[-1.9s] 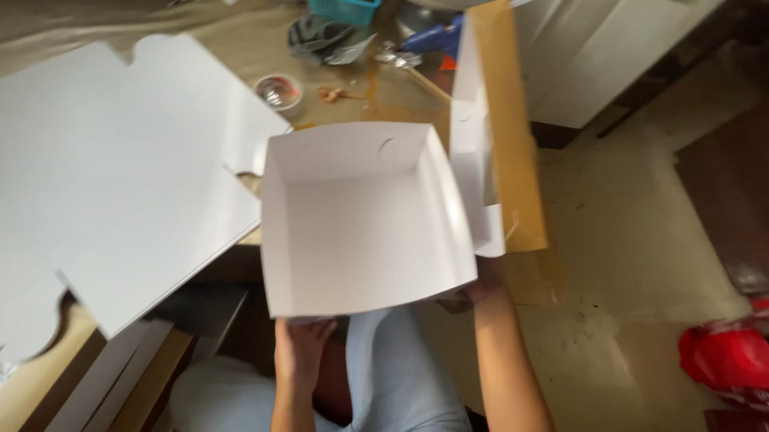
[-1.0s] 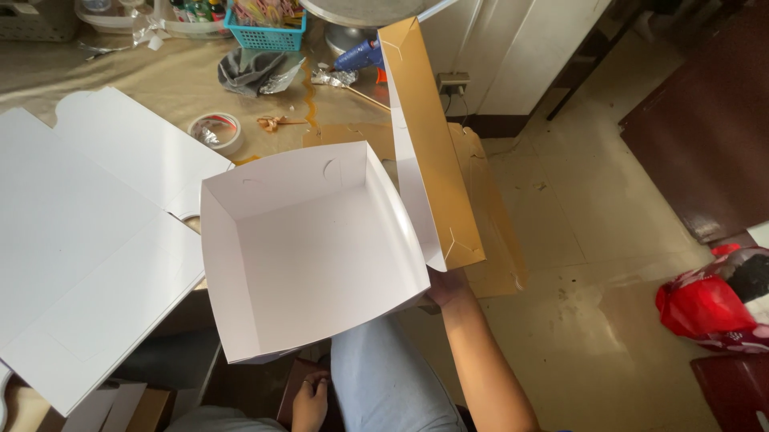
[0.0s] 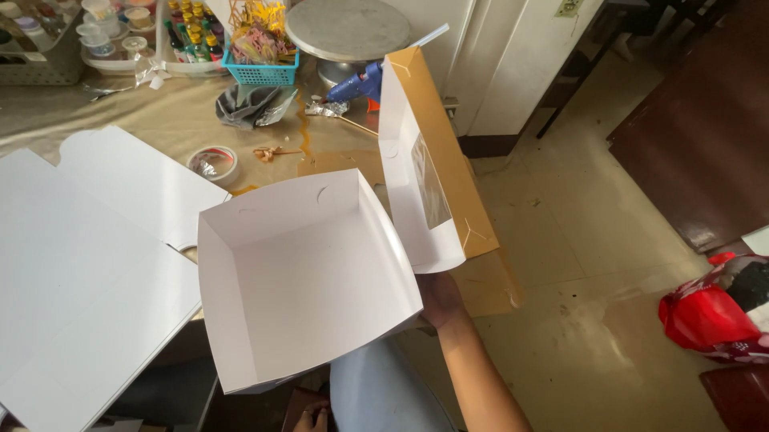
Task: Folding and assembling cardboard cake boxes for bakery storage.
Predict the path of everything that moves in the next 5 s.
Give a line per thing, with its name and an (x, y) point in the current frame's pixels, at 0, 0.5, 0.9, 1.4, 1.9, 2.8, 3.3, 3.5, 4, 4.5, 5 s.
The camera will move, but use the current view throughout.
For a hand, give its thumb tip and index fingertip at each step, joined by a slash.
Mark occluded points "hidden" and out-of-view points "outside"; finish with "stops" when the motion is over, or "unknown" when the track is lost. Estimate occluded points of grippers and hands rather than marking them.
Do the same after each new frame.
white cake box base: (306, 284) (306, 283) (307, 283) (319, 273) (321, 243) (320, 214) (316, 238) (319, 258) (318, 266) (306, 279) (309, 283)
gold windowed box lid: (430, 174) (423, 174) (424, 171) (466, 160) (363, 191) (312, 199) (312, 222) (317, 255) (318, 262) (306, 277) (309, 280)
left hand: (323, 404)/(325, 399) (324, 405)/(327, 399) (295, 399)/(283, 390) (292, 349)/(209, 329) (249, 326)/(258, 281) (259, 306)/(249, 284) (227, 320)/(202, 298) (219, 344)/(203, 315) (230, 239)/(195, 226) (202, 194)/(216, 181) (217, 211)/(226, 212)
right hand: (429, 253)/(409, 244) (427, 252)/(406, 245) (427, 252)/(406, 244) (456, 251)/(435, 239) (453, 253)/(442, 258) (434, 217)/(420, 208) (399, 255)/(402, 226) (416, 273)/(420, 236) (368, 210)/(396, 167) (366, 205)/(377, 194) (366, 197)/(368, 185)

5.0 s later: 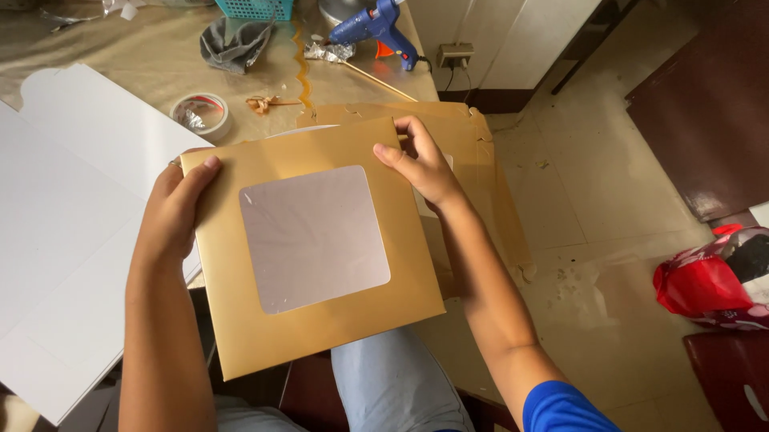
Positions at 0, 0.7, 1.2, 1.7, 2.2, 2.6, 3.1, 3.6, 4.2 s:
white cake box base: (316, 244) (337, 251) (343, 258) (338, 256) (347, 263) (345, 265) (350, 267) (355, 266) (345, 232)
gold windowed box lid: (316, 240) (337, 248) (342, 255) (338, 252) (346, 260) (344, 262) (349, 263) (353, 261) (342, 228)
left hand: (210, 162)/(220, 162) (221, 163)/(217, 149) (220, 173)/(235, 151) (217, 166)/(207, 181) (227, 172)/(211, 181) (223, 184)/(217, 186) (232, 192)/(246, 197) (226, 204)/(219, 199) (325, 375)/(246, 331)
right hand: (380, 149)/(382, 135) (399, 149)/(394, 143) (405, 141)/(399, 149) (399, 150)/(380, 157) (401, 153)/(372, 162) (402, 153)/(375, 163) (403, 155)/(374, 155) (396, 163)/(379, 149) (373, 179)/(351, 175)

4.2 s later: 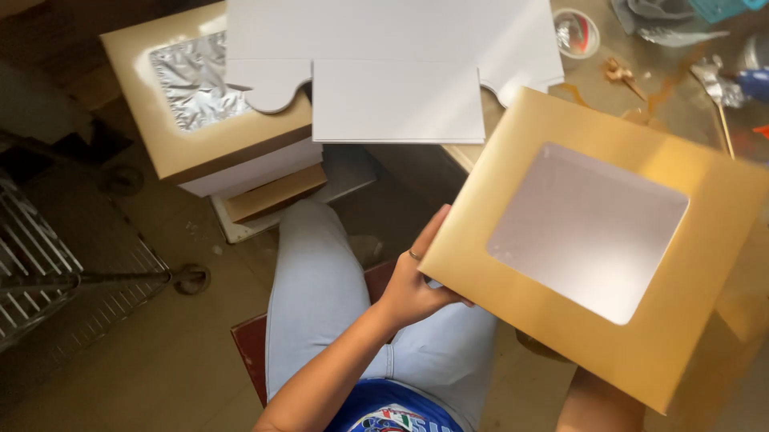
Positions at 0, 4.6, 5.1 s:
white cake box base: (586, 238) hidden (213, 152)
gold windowed box lid: (589, 233) hidden (165, 40)
right hand: (643, 230)/(624, 207) (625, 235)/(618, 223) (630, 224)/(622, 213)

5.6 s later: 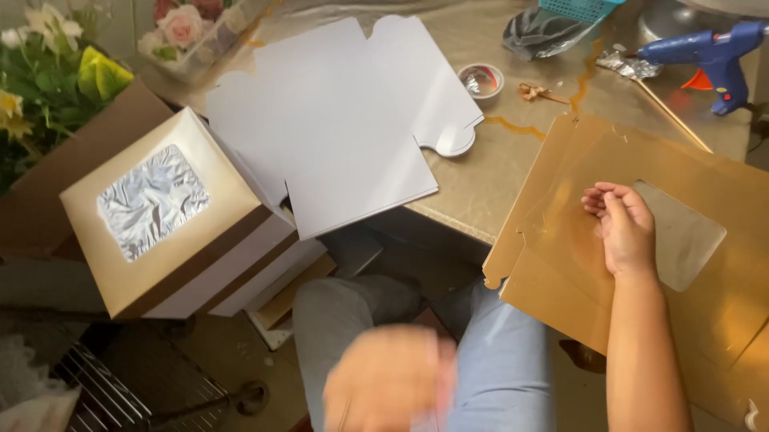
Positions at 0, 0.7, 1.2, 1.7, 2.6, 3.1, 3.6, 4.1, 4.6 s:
flat white box blank: (342, 120) (346, 117) (356, 108) (348, 108) hidden hidden (494, 147) (504, 148) (520, 146)
stack of flat white box blanks: (342, 127) (342, 127) (342, 127) (342, 127) (342, 127) (342, 127) (312, 123) (332, 108) (342, 113)
right hand: (610, 194)/(598, 188) (616, 197)/(604, 187) (608, 212)/(603, 189) (604, 204)/(598, 184) unknown

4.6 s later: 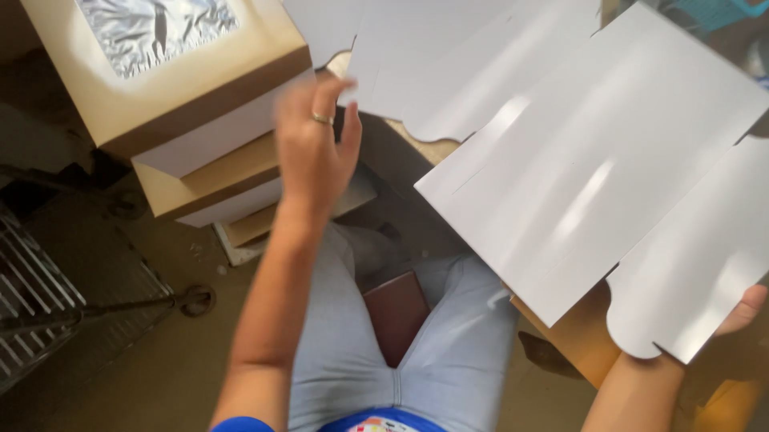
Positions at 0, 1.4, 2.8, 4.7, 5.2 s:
flat white box blank: (595, 162) (592, 205) (586, 178) outside (638, 217)
left hand: (351, 103)/(347, 83) (411, 256)/(448, 234) (516, 252)/(519, 220) (690, 243)/outside unknown
right hand: (638, 95)/(620, 67) (760, 318)/(756, 295) (614, 299)/(615, 294) unknown

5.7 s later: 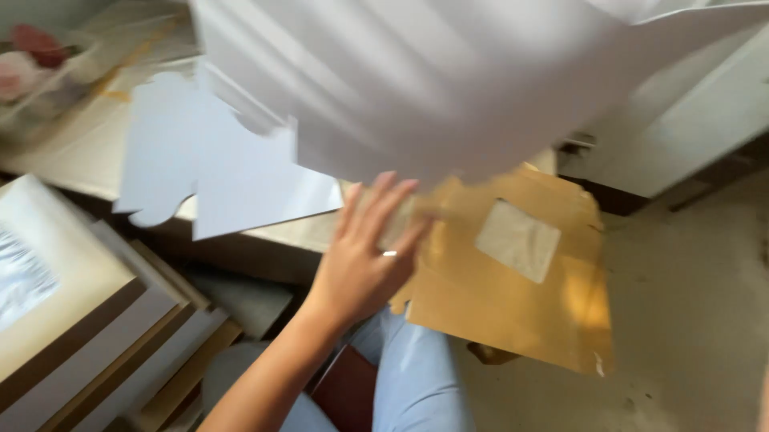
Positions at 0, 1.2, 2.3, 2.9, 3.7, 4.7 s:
flat white box blank: (433, 72) (342, 263) (379, 258) (395, 247) (394, 262) (425, 217)
left hand: (405, 252)/(427, 216) (426, 273)/(417, 238) (407, 247)/(408, 224) (221, 352)/(236, 333) (428, 426)/(418, 397) (427, 251)/(424, 275)
right hand: (726, 15)/(707, 20) (517, 289)/(519, 286) (428, 264)/(441, 226) (461, 262)/(477, 223) (432, 299)/(441, 263) (537, 258)/(501, 255)

